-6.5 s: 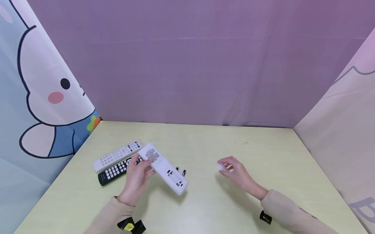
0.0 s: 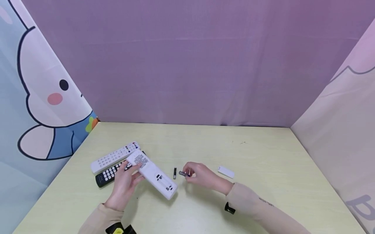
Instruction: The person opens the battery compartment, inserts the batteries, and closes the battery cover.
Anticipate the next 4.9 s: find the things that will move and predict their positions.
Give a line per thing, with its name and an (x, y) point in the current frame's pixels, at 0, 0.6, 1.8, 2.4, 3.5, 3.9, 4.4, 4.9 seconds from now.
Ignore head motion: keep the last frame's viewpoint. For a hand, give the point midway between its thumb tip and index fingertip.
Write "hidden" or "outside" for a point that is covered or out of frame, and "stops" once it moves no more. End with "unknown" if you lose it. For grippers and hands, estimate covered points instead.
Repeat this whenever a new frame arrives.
white remote with open battery compartment: (152, 174) (157, 173) (160, 170) (161, 171) (162, 171) stops
blue and silver battery: (184, 174) (183, 175) (180, 178) (179, 177) (179, 178) stops
left hand: (134, 161) (138, 161) (143, 160) stops

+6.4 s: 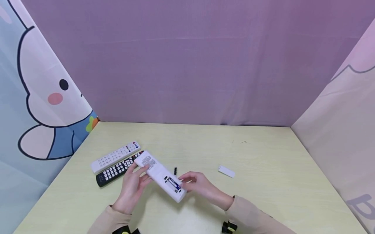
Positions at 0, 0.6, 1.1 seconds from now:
white remote with open battery compartment: (161, 175) (156, 177) (150, 178)
blue and silver battery: (173, 183) (168, 185) (163, 186)
left hand: (143, 164) (137, 165) (131, 167)
right hand: (178, 183) (178, 180) (178, 175)

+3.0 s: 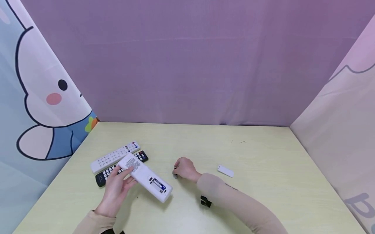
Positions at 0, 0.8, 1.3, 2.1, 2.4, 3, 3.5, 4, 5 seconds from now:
white remote with open battery compartment: (145, 177) (147, 177) (147, 177) (151, 175) (153, 175) (154, 175) (155, 173) (157, 173) (164, 171)
blue and silver battery: (159, 184) (161, 184) (161, 183) (165, 182) (167, 182) (168, 182) (169, 181) (171, 181) (178, 179)
black battery: (175, 175) (175, 169) (176, 167) (178, 167) (178, 166) (180, 168) (182, 165) (183, 167) (178, 172)
left hand: (127, 165) (127, 165) (128, 165) (133, 163) (134, 162) (135, 162) (136, 162) (138, 161) (147, 159)
right hand: (173, 172) (172, 171) (173, 169) (176, 168) (178, 167) (180, 168) (180, 166) (180, 165) (175, 169)

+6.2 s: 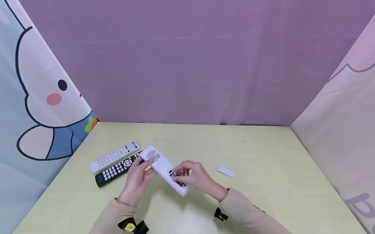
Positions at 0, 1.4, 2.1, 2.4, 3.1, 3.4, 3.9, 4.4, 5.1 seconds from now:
right hand: (173, 176) (174, 187) (175, 189) (176, 190) (181, 188) (188, 182) (204, 172) (214, 168) (219, 167)

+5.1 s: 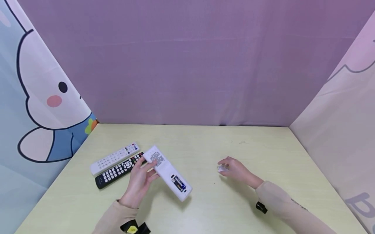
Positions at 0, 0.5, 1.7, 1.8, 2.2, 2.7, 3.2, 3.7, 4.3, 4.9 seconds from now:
white remote with open battery compartment: (168, 173) (167, 173) (170, 173) (169, 173) (171, 173) (174, 172) (178, 171) stops
blue and silver battery: (180, 183) (180, 183) (182, 182) (182, 182) (183, 181) (186, 181) (190, 179) hidden hidden hidden
black battery: (178, 185) (178, 184) (180, 184) (179, 184) (181, 183) (184, 183) (188, 181) (190, 181) (191, 181) hidden
white battery cover: (222, 168) (222, 169) (218, 170) (217, 170) (214, 171) (209, 171) (201, 172) (196, 174) (195, 175) (194, 177)
left hand: (151, 159) (150, 159) (152, 159) (152, 159) (152, 159) (157, 158) (161, 156) stops
right hand: (219, 169) (218, 170) (215, 170) (214, 170) (210, 169) (204, 169) (197, 170) (192, 173) (191, 174) (189, 177)

